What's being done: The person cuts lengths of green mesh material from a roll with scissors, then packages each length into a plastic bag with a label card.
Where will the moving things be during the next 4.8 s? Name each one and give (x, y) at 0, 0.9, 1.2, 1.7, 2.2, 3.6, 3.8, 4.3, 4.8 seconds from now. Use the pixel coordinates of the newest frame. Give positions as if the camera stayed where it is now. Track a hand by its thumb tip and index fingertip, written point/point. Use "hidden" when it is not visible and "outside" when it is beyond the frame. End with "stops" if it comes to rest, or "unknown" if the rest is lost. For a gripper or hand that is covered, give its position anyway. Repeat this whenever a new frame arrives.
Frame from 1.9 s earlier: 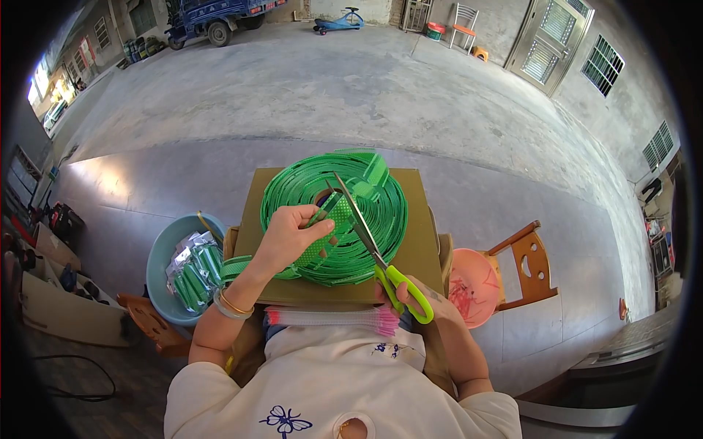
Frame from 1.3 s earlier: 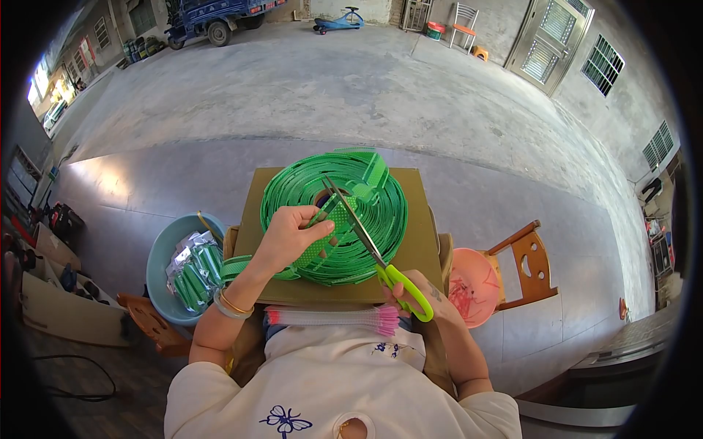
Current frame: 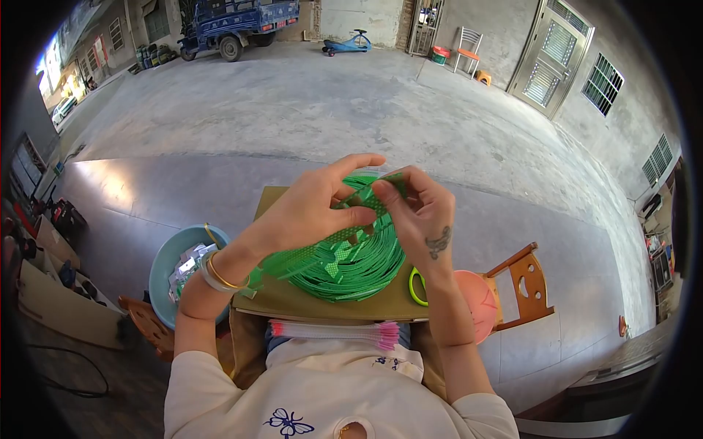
cut length of green mesh: (341, 225) (327, 237) (330, 222) (378, 217) (328, 204) (352, 216) (354, 223) (354, 223) (399, 228)
left hand: (373, 220)/(380, 177) (343, 218)/(342, 211) (352, 202)/(347, 199) (295, 251)/(301, 250) (339, 185)/(340, 179) (379, 187)/(379, 182) (374, 184)/(374, 185) (364, 183)/(365, 187) (314, 290)/(331, 279)
right hand: (378, 187)/(381, 184) (339, 209)/(318, 196) (315, 219)/(296, 210) (497, 164)/(490, 145) (373, 171)/(316, 168) (421, 182)/(353, 165) (405, 186)/(334, 189) (342, 205)/(330, 206) (453, 178)/(450, 174)

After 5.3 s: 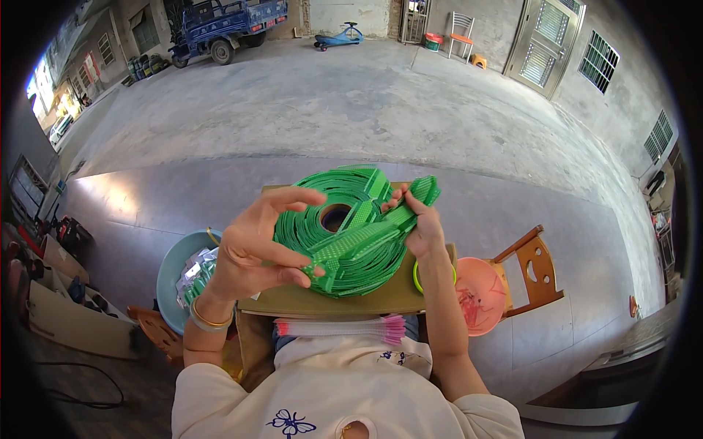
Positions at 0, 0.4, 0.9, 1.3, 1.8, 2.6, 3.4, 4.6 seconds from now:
cut length of green mesh: (379, 228) (354, 254) (352, 249) (356, 257) (345, 235) (345, 258) (387, 229) (392, 200)
left hand: (312, 283)/(313, 266) (367, 216)/(369, 207) (348, 210)/(349, 211) (343, 218)/(345, 205) (329, 195)/(341, 210) (343, 221)/(354, 201) (361, 255)/(370, 250) (366, 243)/(364, 216)
right hand: (410, 189)/(402, 188) (380, 202)/(335, 210) (334, 255)/(327, 251) (338, 267)/(328, 270) (366, 245)/(359, 227) (346, 265)/(333, 265) (394, 210)/(364, 209) (385, 216)/(374, 216)

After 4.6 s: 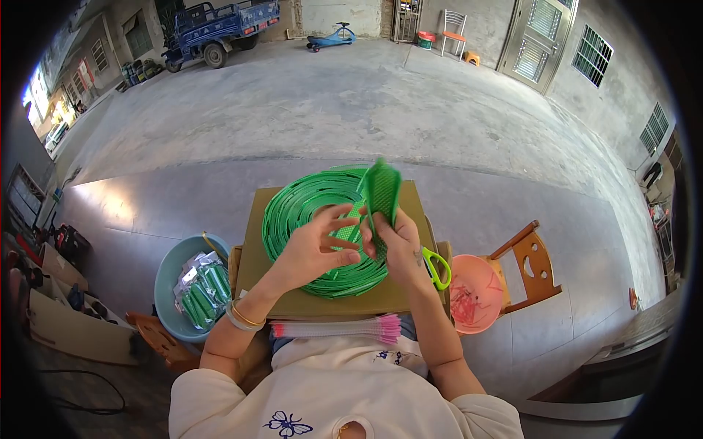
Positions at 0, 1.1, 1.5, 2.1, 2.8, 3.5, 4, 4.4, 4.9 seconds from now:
cut length of green mesh: (381, 200) (376, 206) (400, 203) (394, 207) (384, 202) (331, 241) (337, 249) (332, 252) (332, 230)
clear plastic bag with label card: hidden hidden (344, 323) (348, 322) (349, 203) (306, 201) (291, 195) (282, 206) (314, 187)
left hand: (356, 243)/(354, 216) (339, 326)/(343, 325) (349, 312)/(351, 310) (346, 316)/(343, 312) (323, 249)/(338, 220) (306, 214)/(305, 191) (317, 236)/(332, 208) (308, 249)/(336, 235) (313, 242)/(337, 228)
right hand: (375, 215)/(363, 216) (380, 222)/(371, 227) (400, 212)/(385, 224) (393, 218)/(378, 230) (384, 201)/(372, 211) (334, 249)/(334, 263) (333, 242)/(325, 259) (329, 249)/(323, 264) (329, 241)/(326, 255)

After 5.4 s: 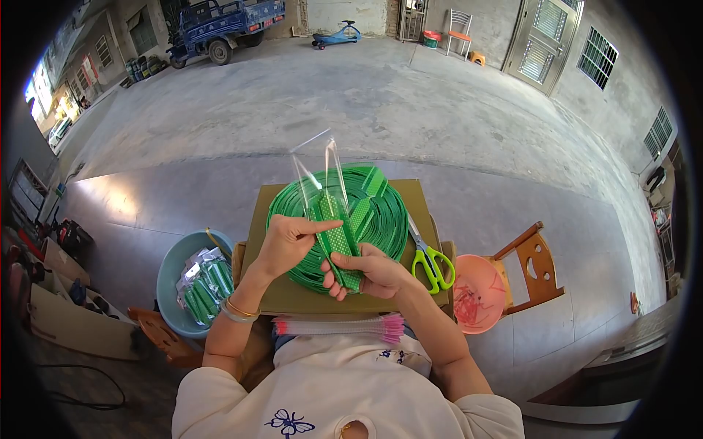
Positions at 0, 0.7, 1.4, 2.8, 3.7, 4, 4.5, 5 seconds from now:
cut length of green mesh: (337, 241) (328, 224) (312, 218) (310, 245) (342, 234) (338, 235) stops
clear plastic bag with label card: (322, 181) (309, 210) (306, 214) (307, 241) (341, 229) (336, 230) (335, 231) (339, 240)
left hand: (312, 239)/(336, 226) (326, 242)/(343, 228) (337, 261)/(347, 225) (283, 207)/(294, 213) (346, 277)/(353, 281) (347, 277)/(353, 281) (346, 277)/(354, 282) (332, 283)/(338, 287)
right hand: (335, 250)/(326, 263) (353, 240)/(348, 230) (324, 257)/(325, 226) (329, 282)/(334, 285) (350, 293)/(354, 283) (351, 294)/(354, 284) (355, 291)/(356, 285) (502, 229)/(502, 233)

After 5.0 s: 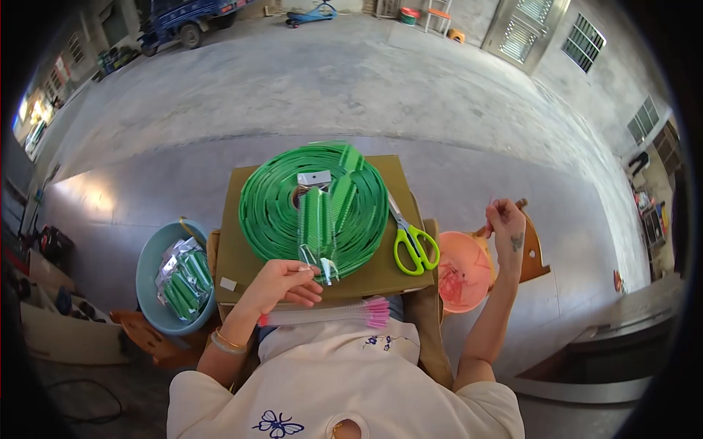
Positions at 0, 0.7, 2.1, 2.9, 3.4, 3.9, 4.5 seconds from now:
cut length of green mesh: (315, 223) (316, 217) (309, 221) (302, 227) (302, 226) (304, 228) (321, 232)
left hand: (311, 270)/(317, 274) (300, 265)/(287, 239) (300, 264)/(303, 260) (299, 264)/(303, 263) (298, 267)/(301, 264) (301, 265)/(306, 263) (307, 270)/(315, 254)
right hand: (489, 207)/(489, 212) (435, 244)/(431, 244) (447, 257)/(444, 264) (482, 250)/(485, 254) (472, 257)/(470, 257) (471, 242)/(470, 241) (342, 262)/(334, 244)

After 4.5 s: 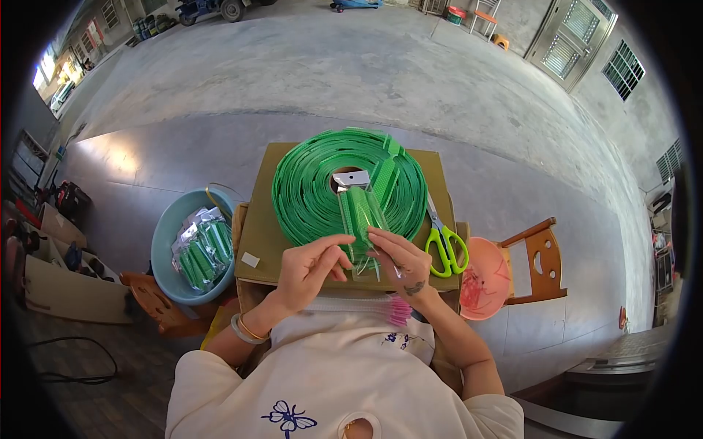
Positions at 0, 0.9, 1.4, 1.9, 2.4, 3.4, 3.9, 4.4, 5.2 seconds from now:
cut length of green mesh: (360, 219) (366, 222) (362, 224) (362, 225) (363, 225) (364, 215) (193, 231) hidden hidden
clear plastic bag with label card: (360, 219) (366, 220) (362, 220) (362, 221) (363, 221) (365, 206) (190, 227) hidden hidden
left hand: (343, 258)/(352, 242) (352, 264)/(349, 260) (348, 260)/(343, 265) (347, 260)/(342, 265) (347, 260)/(342, 264) (352, 258)/(350, 266) (192, 238)/(196, 245) (277, 212)/(281, 204) (396, 165)/(384, 146)
right hand: (377, 254)/(373, 234) (380, 263)/(380, 264) (377, 262)/(379, 266) (377, 262)/(381, 268) (379, 263)/(375, 264) (373, 255)/(372, 258) (451, 222)/(443, 222) (437, 244)/(447, 238) (436, 244)/(451, 233)

